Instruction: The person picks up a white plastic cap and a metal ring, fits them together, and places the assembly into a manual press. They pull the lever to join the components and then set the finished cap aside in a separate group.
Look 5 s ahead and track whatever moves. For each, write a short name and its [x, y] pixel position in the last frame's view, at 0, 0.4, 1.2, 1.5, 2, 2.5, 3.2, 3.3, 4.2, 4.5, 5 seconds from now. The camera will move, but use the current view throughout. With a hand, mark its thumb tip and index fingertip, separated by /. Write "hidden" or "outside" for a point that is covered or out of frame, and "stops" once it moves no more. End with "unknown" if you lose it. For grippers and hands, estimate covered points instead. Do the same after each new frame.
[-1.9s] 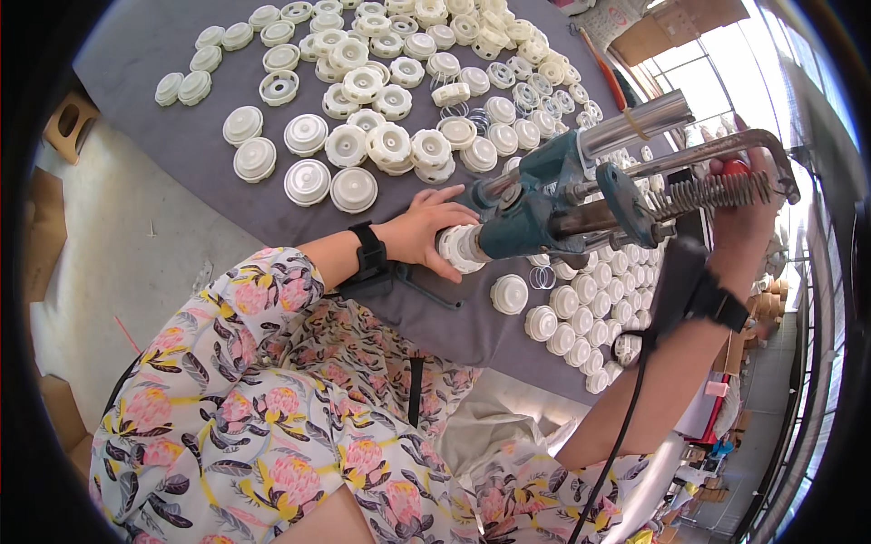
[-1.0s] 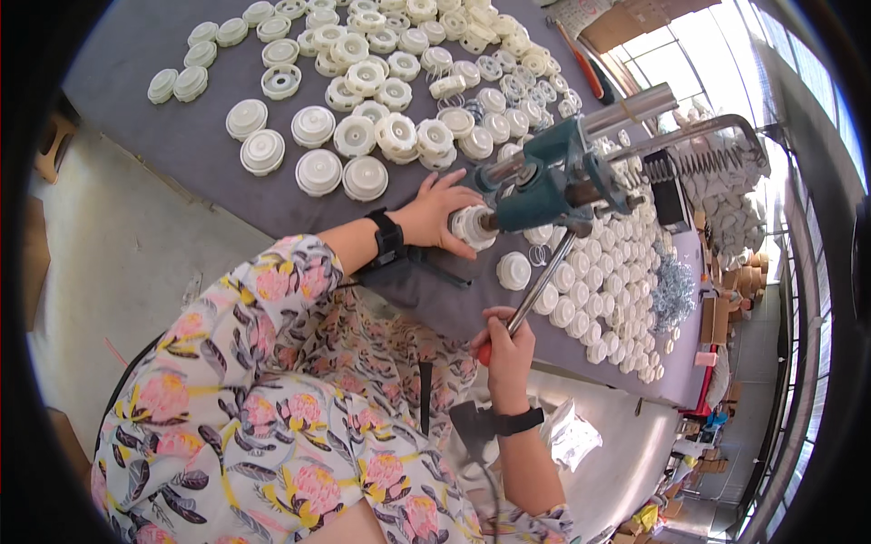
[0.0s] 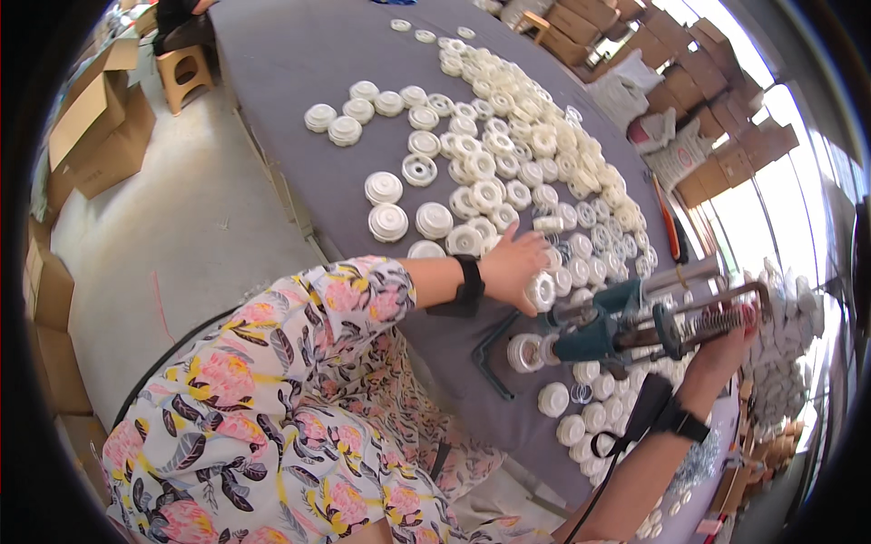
press lever with red knob: [744, 317] [750, 318] [750, 318] [750, 318] [750, 318] [750, 318] [750, 318] [750, 318] [750, 318] [750, 318] [726, 396]
white plastic cap: [540, 290] [520, 250] stops
white plastic cap: [344, 131] [342, 132] [455, 210] [512, 383] [531, 382] [543, 348] [534, 355] [534, 354] [539, 352] [534, 354] [529, 348]
left hand: [527, 311]/[545, 260] [354, 150]/[344, 121] [457, 229]/[461, 217] [507, 369]/[516, 378] [512, 385]/[512, 356] [526, 382]/[547, 336] [511, 379]/[537, 338] [511, 379]/[538, 338] [518, 378]/[541, 337] [517, 382]/[540, 337] [512, 376]/[535, 334]
right hand: [738, 309]/[748, 299] [651, 428]/[670, 416] [548, 396]/[547, 378] [524, 384]/[519, 365] [530, 382]/[525, 376] [538, 373]/[540, 363] [511, 365]/[535, 357] [512, 365]/[537, 355] [524, 362]/[544, 354] [695, 408]/[707, 395] [743, 376]/[726, 377]

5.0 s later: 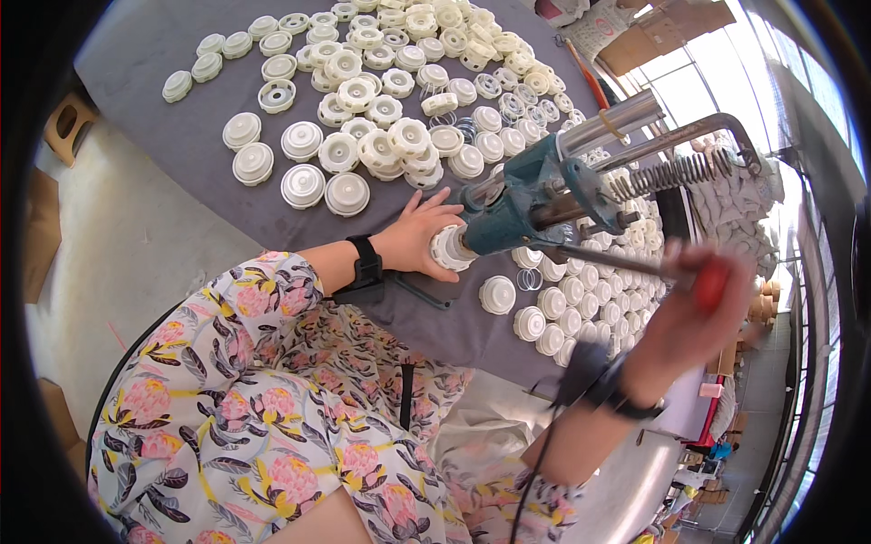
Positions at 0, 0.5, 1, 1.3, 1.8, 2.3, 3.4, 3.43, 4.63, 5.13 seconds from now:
press lever with red knob: [710, 284] [493, 417] [474, 410] [454, 377] [451, 335] [724, 252] [724, 175] stops
white plastic cap: [453, 248] [464, 246] [465, 249] [465, 254] [464, 251] [470, 206] hidden hidden [396, 189] [396, 189]
white plastic cap: [177, 86] [177, 86] [177, 86] [177, 86] [177, 86] [177, 86] [400, 181] [417, 218] [458, 256] [457, 257]
left hand: [449, 282]/[463, 228] [457, 282]/[472, 230] [449, 284]/[469, 230] [459, 287]/[474, 230] [458, 288]/[468, 232] [468, 239]/[466, 184] [399, 203]/[422, 177] [412, 219]/[436, 199] [458, 286]/[469, 231] [456, 289]/[469, 234]
right hand: [728, 255]/[705, 256] [521, 381]/[566, 340] [476, 368]/[474, 359] [469, 345]/[467, 339] [468, 313]/[474, 303] [737, 245]/[736, 214] [473, 270]/[467, 248] [473, 268]/[467, 246] [477, 272]/[480, 256] [452, 280]/[473, 261]

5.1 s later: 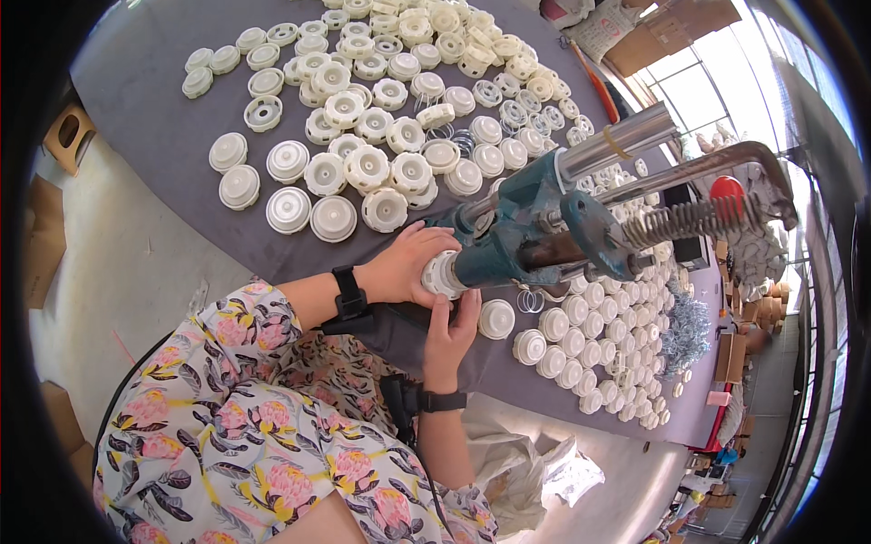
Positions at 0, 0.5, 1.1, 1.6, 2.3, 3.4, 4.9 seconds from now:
press lever with red knob: [727, 196] [727, 196] [727, 196] [723, 235] [437, 400] [727, 224] [720, 199]
white plastic cap: [444, 275] [441, 277] [441, 268] [447, 264] [448, 260] [378, 177] [378, 177]
white plastic cap: [197, 82] [197, 82] [197, 82] [197, 82] [197, 82] [197, 82] [405, 283]
left hand: [444, 307]/[456, 250] [440, 308]/[454, 255] [449, 301]/[450, 245] [449, 294]/[451, 239] [451, 293]/[453, 240] [388, 148]/[375, 88] [398, 281]/[407, 267]
right hand: [440, 298]/[462, 277] [442, 307]/[465, 286] [679, 286]/[698, 257] [743, 197]/[725, 168] [454, 366]/[456, 352] [707, 222]/[722, 201] [416, 300]/[418, 279]

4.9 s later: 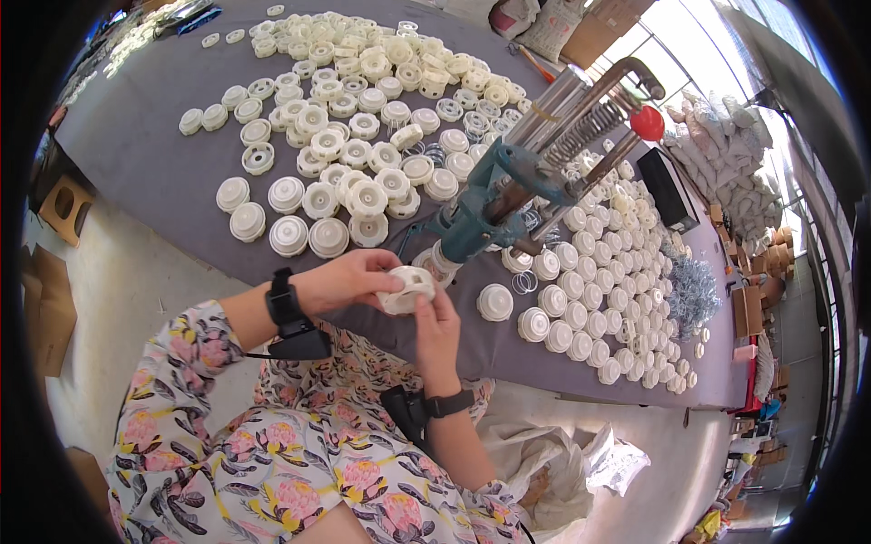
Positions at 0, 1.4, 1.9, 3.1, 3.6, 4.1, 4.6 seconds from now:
press lever with red knob: [646, 124] [646, 124] [642, 109] [483, 413] [464, 391] [478, 411] [649, 121]
white plastic cap: [407, 290] [442, 270] [439, 269] [443, 268] [446, 269] [446, 271] hidden
left hand: [398, 280]/[404, 268] [443, 301]/[442, 246] [437, 303]/[453, 249] [446, 298]/[451, 245] [449, 304]/[456, 253] [452, 301]/[451, 251] [319, 126]/[301, 90]
right hand: [417, 296]/[416, 278] [614, 249]/[623, 232] [679, 89]/[664, 73] [483, 379]/[470, 361] [471, 345]/[461, 348] [509, 371]/[529, 343] [643, 199]/[654, 181]

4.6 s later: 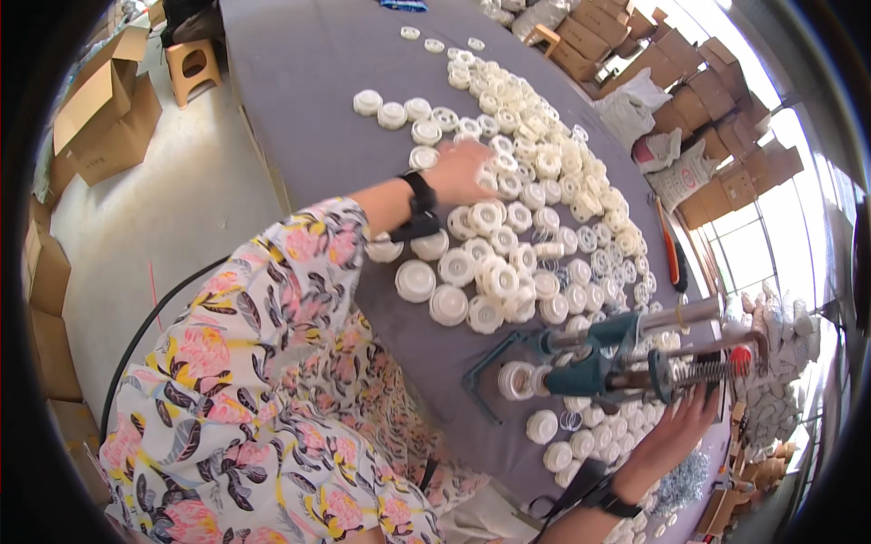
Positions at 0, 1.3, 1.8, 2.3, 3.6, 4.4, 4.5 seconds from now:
press lever with red knob: [740, 362] [740, 362] [740, 362] [740, 362] [751, 372] [490, 485] [489, 482]
white plastic cap: [367, 102] [496, 402] [520, 399] [532, 371] hidden [526, 383] [526, 380]
left hand: [491, 201]/[491, 157] [499, 392]/[509, 391] [508, 408]/[520, 375] [521, 404]/[542, 358] unknown
right hand: [704, 405]/[716, 391] [502, 411]/[521, 390] [532, 403]/[520, 397] [547, 396]/[543, 392] [763, 351]/[757, 344] [515, 454]/[511, 449] [515, 453]/[511, 450]

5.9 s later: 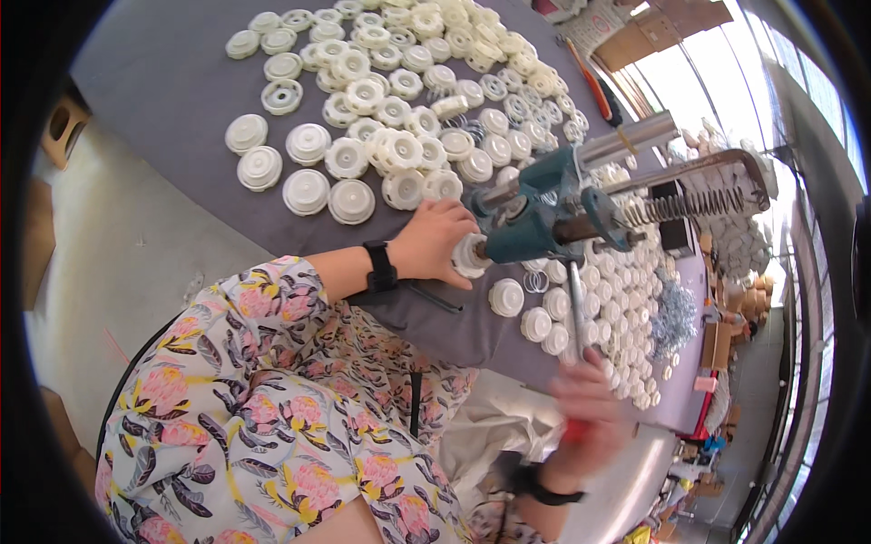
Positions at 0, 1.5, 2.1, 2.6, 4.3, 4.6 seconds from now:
press lever with red knob: [577, 428] [717, 186] [717, 186] [717, 186] [547, 422] [496, 400]
white plastic cap: [470, 256] [440, 168] stops
white plastic cap: [242, 44] [453, 246] [486, 287] [478, 250] [471, 254] [471, 256]
left hand: [465, 285]/[476, 233] [432, 251]/[455, 220] [460, 295]/[467, 242] [479, 285]/[483, 234] stops
right hand: [569, 437]/[568, 391] [460, 284]/[464, 261] [496, 281]/[481, 280] [506, 285]/[501, 270] [571, 409]/[559, 397] [518, 387]/[537, 359]

